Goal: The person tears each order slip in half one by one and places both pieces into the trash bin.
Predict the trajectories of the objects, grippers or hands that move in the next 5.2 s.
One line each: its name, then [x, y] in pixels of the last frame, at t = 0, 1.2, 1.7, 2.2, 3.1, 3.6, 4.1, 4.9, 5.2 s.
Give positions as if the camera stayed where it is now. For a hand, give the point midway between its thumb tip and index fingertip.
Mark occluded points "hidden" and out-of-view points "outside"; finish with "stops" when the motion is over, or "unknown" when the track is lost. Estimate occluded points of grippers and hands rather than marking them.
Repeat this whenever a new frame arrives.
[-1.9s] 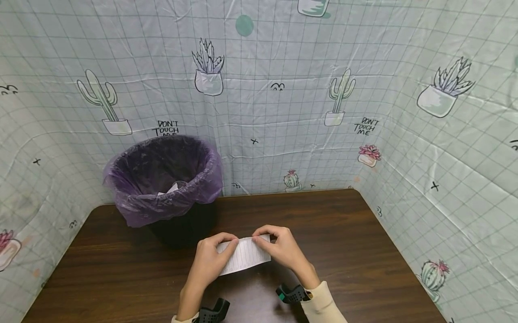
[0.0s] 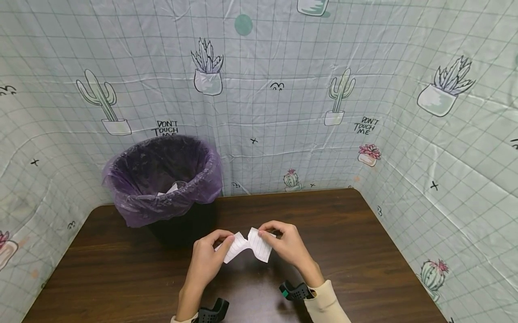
white paper order slip half: [260, 245] [261, 241] [265, 239] stops
left hand: [236, 236] [230, 232] [220, 229] [222, 230] [228, 231] stops
right hand: [261, 231] [266, 228] stops

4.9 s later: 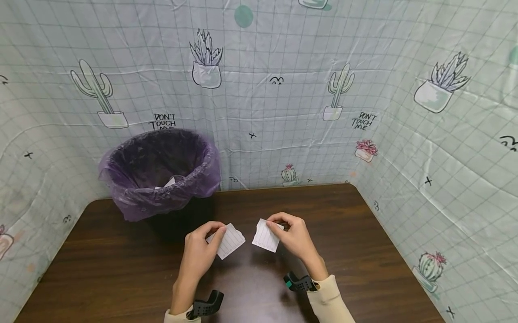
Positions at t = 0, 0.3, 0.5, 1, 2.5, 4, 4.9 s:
white paper order slip half: [230, 241] [229, 242] [229, 241] [226, 238] [180, 193] [147, 165] hidden
white paper order slip half: [266, 235] [265, 236] [264, 237] [262, 239] [241, 211] [206, 164] [189, 147]
left hand: [229, 226] [227, 227] [228, 226] [226, 223] [184, 183] [148, 149] [150, 149]
right hand: [269, 221] [268, 222] [269, 223] [265, 224] [238, 201] [207, 154] [190, 136]

